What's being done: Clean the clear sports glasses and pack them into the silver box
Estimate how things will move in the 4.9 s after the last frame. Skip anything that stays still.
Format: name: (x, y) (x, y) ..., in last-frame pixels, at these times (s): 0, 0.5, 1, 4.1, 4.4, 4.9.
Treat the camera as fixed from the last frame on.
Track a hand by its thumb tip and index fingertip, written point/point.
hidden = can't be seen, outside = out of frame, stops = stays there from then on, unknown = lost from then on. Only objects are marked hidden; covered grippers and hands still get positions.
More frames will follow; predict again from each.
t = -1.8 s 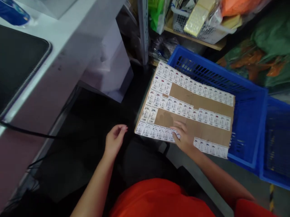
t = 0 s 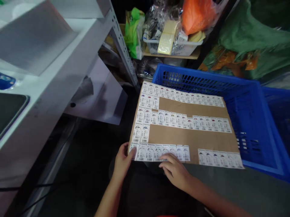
left hand: (135, 146)/(131, 143) (133, 145)/(129, 142) (132, 145)/(126, 139) unknown
right hand: (165, 166)/(159, 168) (168, 162)/(163, 164) (169, 162)/(162, 164) outside outside outside

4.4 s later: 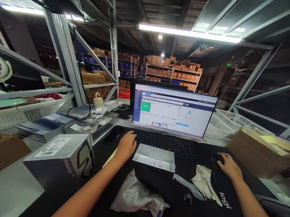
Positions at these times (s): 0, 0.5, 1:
left hand: (135, 142)/(137, 138) (139, 149)/(144, 143) (138, 149)/(144, 143)

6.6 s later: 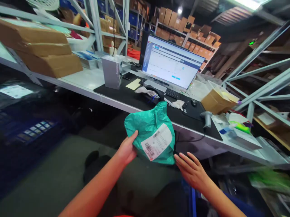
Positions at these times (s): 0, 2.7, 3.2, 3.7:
green plastic mailer bag: (152, 136) (84, 61) (98, 50) (115, 38)
left hand: (139, 131)/(145, 129) (90, 78)/(89, 75) (135, 76)/(138, 76) (140, 79)/(142, 80)

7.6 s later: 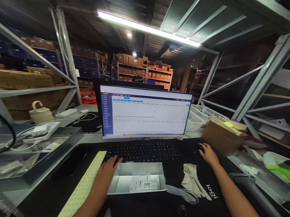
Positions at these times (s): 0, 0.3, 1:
right hand: (201, 149)/(202, 145) (201, 149)/(201, 146) (198, 150)/(196, 146)

